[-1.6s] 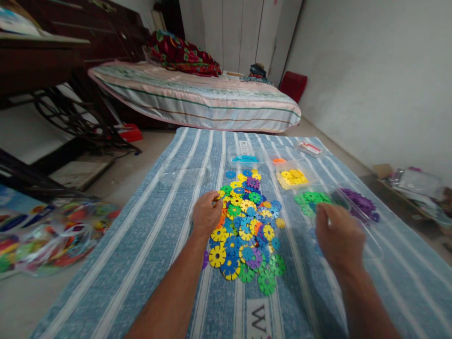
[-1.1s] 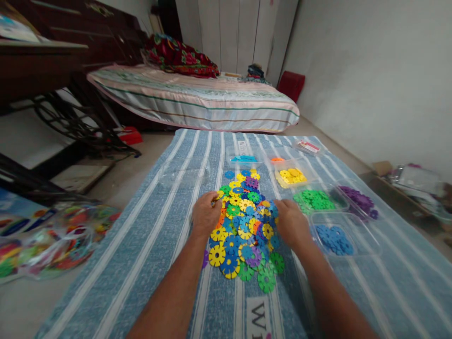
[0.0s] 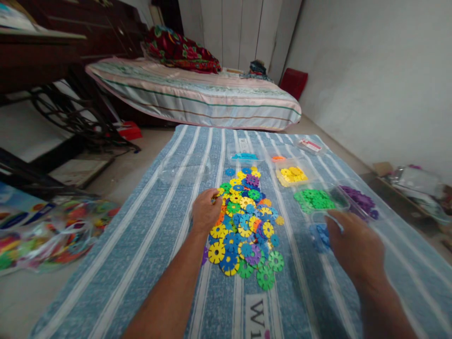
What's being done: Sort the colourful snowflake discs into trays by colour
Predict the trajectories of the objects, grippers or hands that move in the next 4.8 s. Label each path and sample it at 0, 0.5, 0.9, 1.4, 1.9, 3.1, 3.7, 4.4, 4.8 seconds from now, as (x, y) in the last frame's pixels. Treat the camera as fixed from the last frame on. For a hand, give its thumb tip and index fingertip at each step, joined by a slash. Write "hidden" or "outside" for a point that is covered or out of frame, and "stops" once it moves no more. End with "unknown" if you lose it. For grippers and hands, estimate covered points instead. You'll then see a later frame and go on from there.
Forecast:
yellow snowflake disc: (268, 228) (268, 228) (268, 228) (268, 228) (269, 227) (324, 233) stops
small yellow snowflake disc: (280, 220) (278, 226) (277, 231) hidden hidden hidden hidden hidden hidden
purple snowflake disc: hidden hidden hidden hidden hidden (262, 229) (267, 233) (269, 235) (269, 241)
right hand: (326, 218)/(323, 214) (281, 221)/(279, 223) (284, 225)/(284, 232) (300, 182)/(300, 185) (269, 234)/(269, 227) (286, 239)/(287, 226) (268, 242)/(268, 235) (275, 237)/(272, 239) (274, 241)/(273, 247)

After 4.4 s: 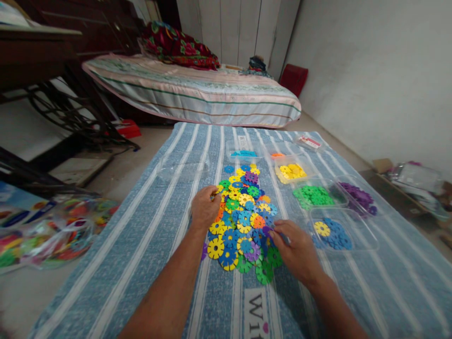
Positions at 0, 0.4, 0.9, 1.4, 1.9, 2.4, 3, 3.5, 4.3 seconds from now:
purple snowflake disc: (267, 231) (267, 237) (268, 225) (298, 209) hidden hidden hidden hidden hidden
blue snowflake disc: hidden hidden hidden (259, 237) (259, 237) (259, 236) (319, 219) hidden hidden
blue snowflake disc: hidden hidden hidden (277, 239) (277, 239) (277, 239) (277, 239) (277, 240) (312, 233)
right hand: (273, 233)/(270, 235) (272, 237)/(271, 242) (272, 224)/(274, 231) (305, 208)/(304, 212) (367, 189)/(371, 197) (259, 245)/(263, 230) (312, 229)/(321, 216) (278, 247)/(275, 232) (310, 240)/(309, 231)

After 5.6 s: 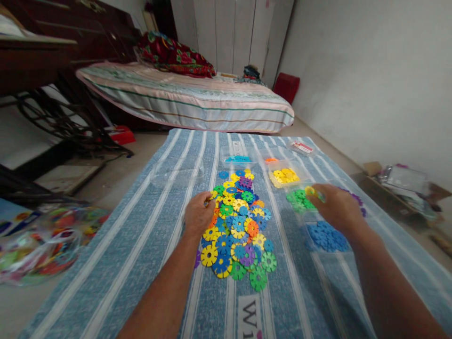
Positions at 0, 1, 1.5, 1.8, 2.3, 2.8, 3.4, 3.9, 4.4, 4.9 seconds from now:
blue snowflake disc: hidden hidden hidden hidden hidden hidden (243, 250) (243, 250) (243, 253) (305, 233)
left hand: (212, 200)/(213, 195) (213, 200)/(214, 195) (214, 200)/(215, 195) (214, 200)/(215, 195) (219, 200)/(220, 196) (221, 202)/(222, 197) (226, 208)/(230, 206) (229, 207)/(233, 208) (220, 202)/(222, 200) (219, 204)/(221, 200)

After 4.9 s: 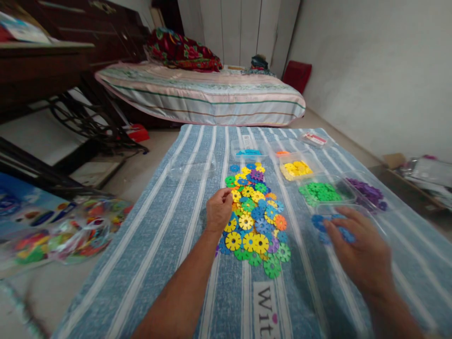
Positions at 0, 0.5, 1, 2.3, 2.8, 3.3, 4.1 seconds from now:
blue snowflake disc: (258, 214) (258, 214) (258, 214) (259, 217) (303, 214) hidden hidden
right hand: (326, 225)/(327, 226) (273, 230)/(269, 222) (259, 229)/(259, 223) (257, 222)/(258, 210) (300, 222)/(304, 207) (294, 237)/(293, 226) (274, 249)/(276, 245)

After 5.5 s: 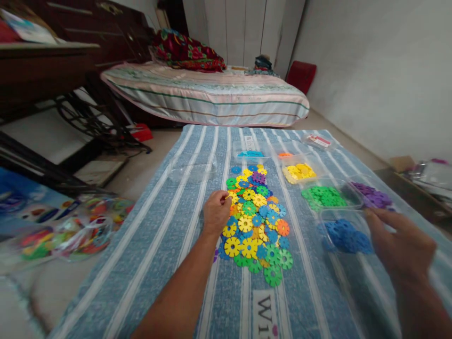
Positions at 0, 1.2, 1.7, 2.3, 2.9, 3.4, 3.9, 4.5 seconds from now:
purple snowflake disc: (215, 255) (215, 255) (215, 255) (215, 255) (215, 255) (204, 257) (259, 240) (373, 203)
right hand: (367, 213)/(364, 212) (272, 219)/(272, 224) (259, 225)/(258, 221) (239, 251)/(238, 252) (270, 200)/(269, 196) (200, 260)/(203, 238) (259, 246)/(261, 231) (370, 201)/(376, 207)

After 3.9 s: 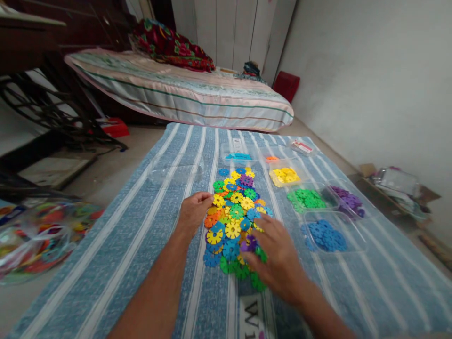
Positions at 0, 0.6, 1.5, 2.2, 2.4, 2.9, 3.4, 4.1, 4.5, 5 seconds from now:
purple snowflake disc: (249, 245) (350, 206) hidden hidden hidden hidden hidden hidden hidden hidden
small teal snowflake disc: hidden hidden hidden hidden hidden (235, 249) (268, 236) (326, 224) (258, 211) (240, 173)
right hand: (248, 251)/(251, 236) (348, 204)/(353, 210) (230, 248)/(230, 235) (233, 256)/(235, 238) (233, 256)/(234, 241) (239, 252)/(234, 249) (271, 239)/(267, 238) (331, 221)/(330, 220) (264, 210)/(265, 220) (243, 166)/(244, 174)

